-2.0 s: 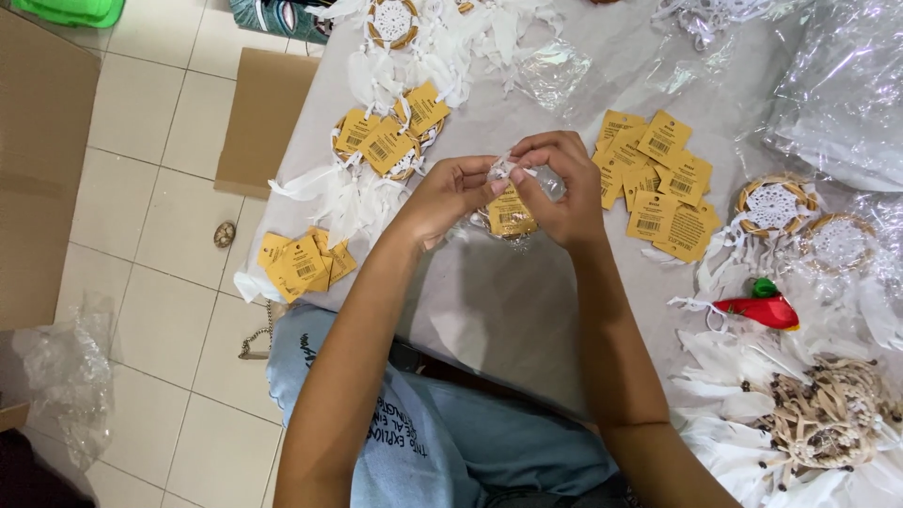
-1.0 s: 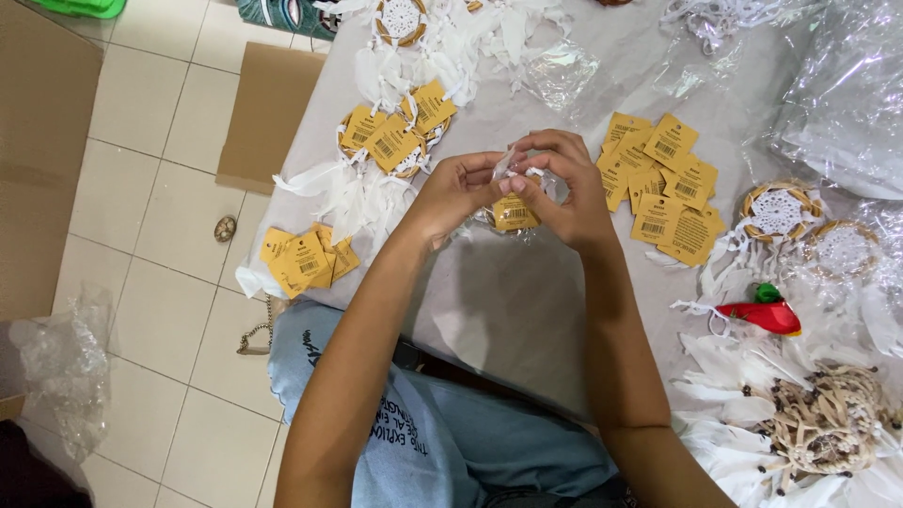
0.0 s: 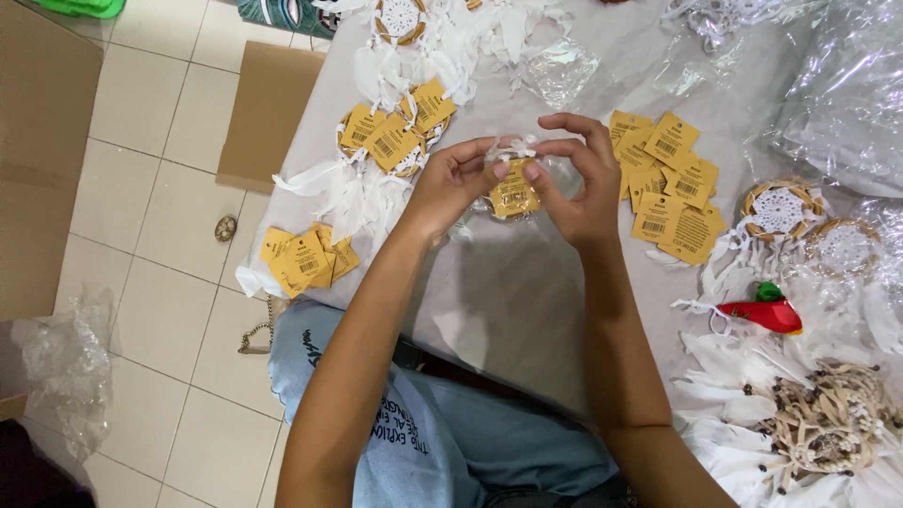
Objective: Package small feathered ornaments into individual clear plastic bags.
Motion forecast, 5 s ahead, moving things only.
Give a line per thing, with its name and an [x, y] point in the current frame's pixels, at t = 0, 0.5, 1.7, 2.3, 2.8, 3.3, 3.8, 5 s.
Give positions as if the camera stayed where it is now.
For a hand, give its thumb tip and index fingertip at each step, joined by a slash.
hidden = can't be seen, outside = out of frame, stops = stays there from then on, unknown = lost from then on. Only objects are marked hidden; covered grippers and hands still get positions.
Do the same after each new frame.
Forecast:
left hand: [518, 167]/[512, 134] [521, 170]/[513, 134] [510, 160]/[507, 142] [507, 163]/[508, 143] [510, 167]/[510, 148] [510, 161]/[509, 143] [517, 163]/[511, 146] [531, 172]/[531, 154]
right hand: [524, 165]/[533, 155] [523, 161]/[528, 149] [564, 142]/[557, 147] [535, 167]/[542, 150] [553, 151]/[551, 160] [588, 140]/[576, 138] [556, 149]/[559, 158] [582, 141]/[576, 143]

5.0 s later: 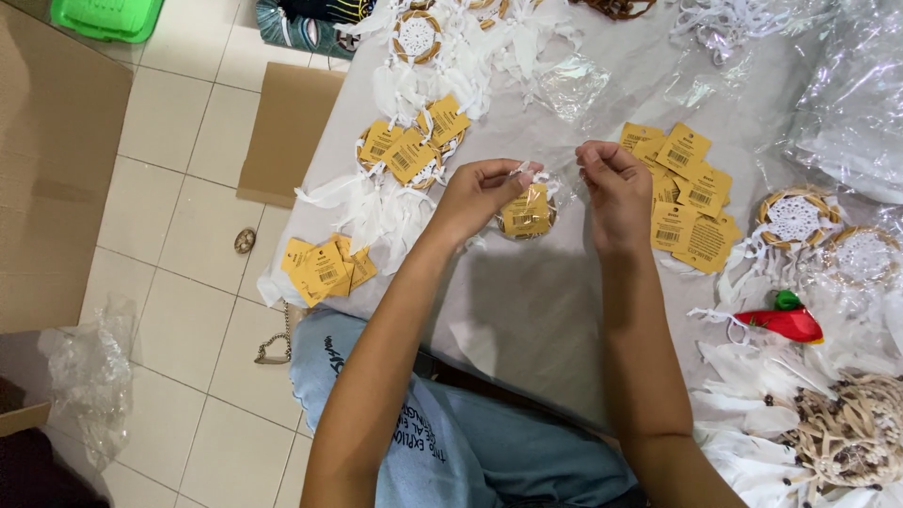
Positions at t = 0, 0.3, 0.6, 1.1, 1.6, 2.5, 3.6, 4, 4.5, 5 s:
tagged ornament in clear bag: [528, 206] [524, 210] [521, 201] [524, 197] [532, 197] [529, 204] [528, 199] [522, 192] [525, 189] [517, 184]
left hand: [536, 180]/[536, 163] [531, 178]/[527, 166] [527, 166]/[521, 160] [515, 152]/[521, 152] [512, 173]/[513, 160] [504, 173]/[504, 176] [515, 182]/[504, 171] [518, 181]/[506, 164] [511, 164]/[513, 156] [501, 157]/[504, 154]
right hand: [585, 150]/[580, 152] [547, 172]/[563, 138] [542, 174]/[554, 154] [552, 163]/[557, 155] [550, 171]/[558, 157] [559, 192]/[563, 188] [572, 183]/[564, 180] [548, 168]/[558, 138] [553, 166]/[566, 156] [548, 176]/[557, 171]

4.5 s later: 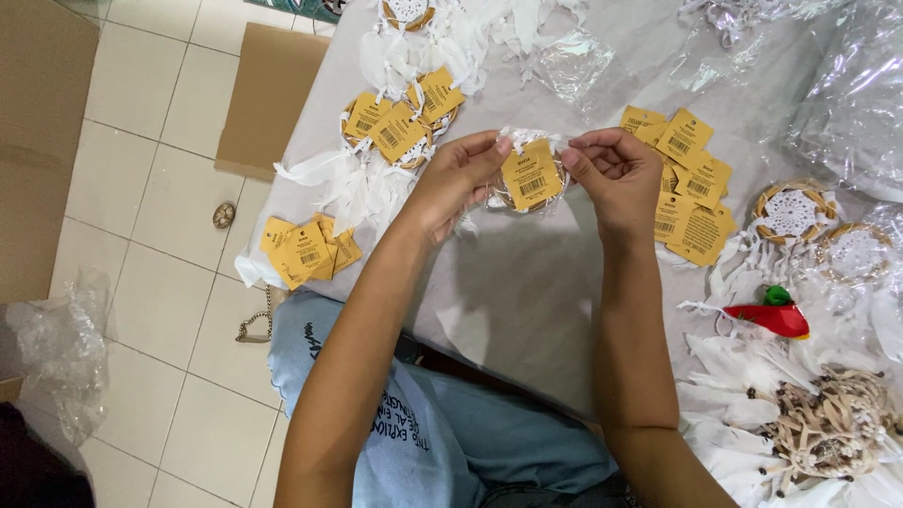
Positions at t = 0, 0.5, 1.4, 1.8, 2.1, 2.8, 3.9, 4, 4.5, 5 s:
tagged ornament in clear bag: [532, 172] [523, 167] [520, 171] [533, 163] [551, 143] [524, 165] [592, 109] [602, 96] outside outside
left hand: [520, 146]/[521, 137] [510, 138]/[512, 134] [487, 136]/[482, 133] [364, 92]/[365, 91] [228, 87]/[277, 84] [496, 143]/[495, 124] [536, 183]/[544, 163] [541, 181]/[549, 163] [546, 181]/[555, 163] [553, 178]/[554, 161]
right hand: [562, 149]/[576, 138] [556, 159]/[565, 154] [548, 161]/[557, 158] [565, 159]/[573, 155] [585, 136]/[591, 144] [561, 156]/[572, 155] [606, 131]/[607, 123] [614, 123]/[616, 111] outside [635, 91]/[648, 49]

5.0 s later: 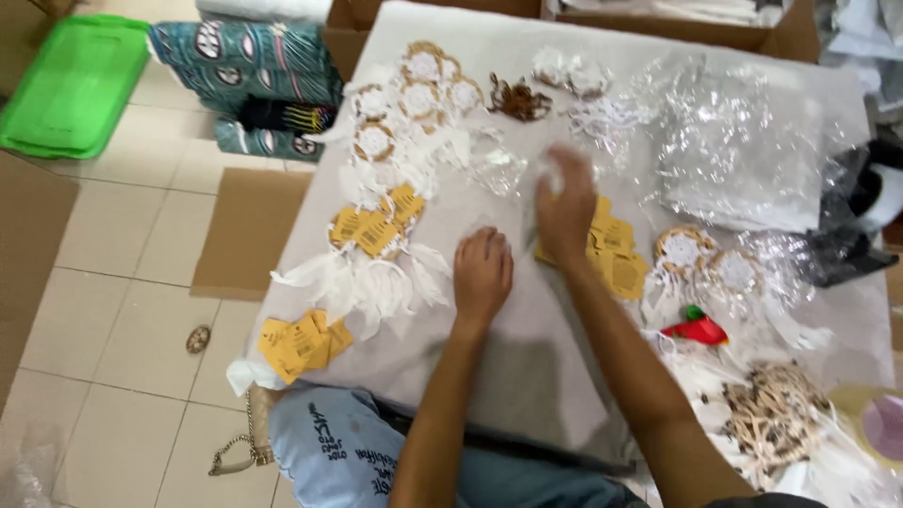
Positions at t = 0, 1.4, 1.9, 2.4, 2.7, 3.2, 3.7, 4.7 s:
empty clear plastic bag: hidden hidden hidden hidden hidden [508, 249] [547, 274] [559, 290]
right hand: [548, 179]/[550, 152] [583, 377]/[562, 351] [645, 287]/[647, 259] [722, 156]/[735, 127] [623, 245]/[627, 219] [582, 274]/[593, 260] [564, 251]/[575, 237] [571, 260]/[584, 247]

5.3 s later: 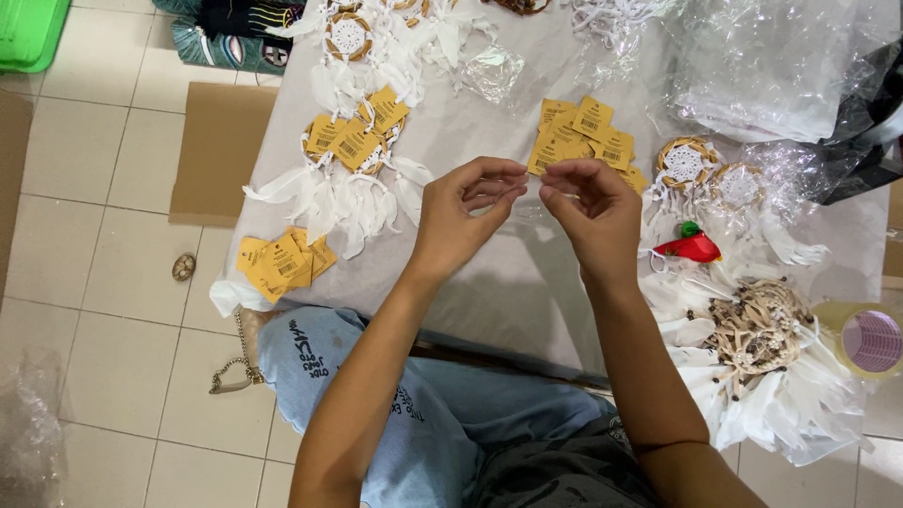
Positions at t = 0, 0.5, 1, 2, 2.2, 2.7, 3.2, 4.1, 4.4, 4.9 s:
empty clear plastic bag: [531, 212] [524, 224] [522, 228] [530, 237] [529, 236] [535, 238] [528, 216] [502, 186] [520, 149] [521, 89]
left hand: [516, 197]/[523, 168] [494, 189]/[517, 182] [496, 193]/[516, 189] [509, 195]/[506, 188] [512, 199]/[508, 204] [531, 213]/[528, 201] [514, 213]/[511, 208] [508, 212]/[509, 207] [442, 189]/[436, 180] [270, 160]/[270, 159]
right hand: [541, 188]/[554, 167] [561, 182]/[557, 184] [561, 196]/[545, 199] [547, 213]/[538, 208] [540, 213]/[539, 208] [545, 209]/[548, 203] [537, 213]/[540, 193] [520, 224]/[533, 182] [535, 173]/[562, 134] [560, 111]/[545, 93]

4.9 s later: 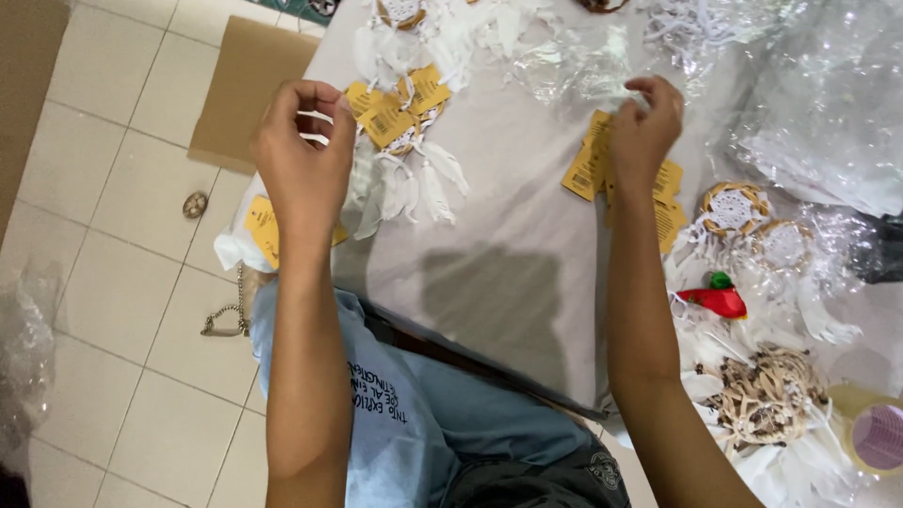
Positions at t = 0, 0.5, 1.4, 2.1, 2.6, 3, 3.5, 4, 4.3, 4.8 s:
empty clear plastic bag: [598, 78] [562, 75] stops
feathered ornament with yellow tag: [387, 121] [392, 119] [467, 151] [492, 156] [491, 160] [501, 159] [504, 158] [506, 160] [502, 161] [509, 158]
left hand: [338, 104]/[338, 102] [376, 101]/[379, 93] [466, 123]/[461, 119] [480, 139]/[477, 130] [475, 144]/[473, 136] [479, 151]/[476, 144] [481, 157]/[481, 156] [489, 151]/[483, 150] stops
right hand: [633, 110]/[622, 87] [607, 127]/[600, 105] [547, 142]/[534, 126] [517, 150]/[523, 140] [521, 145]/[523, 136] [524, 145]/[535, 145] [527, 146]/[537, 144] [541, 137]/[536, 144] [522, 148]/[531, 144] [521, 146]/[522, 143]

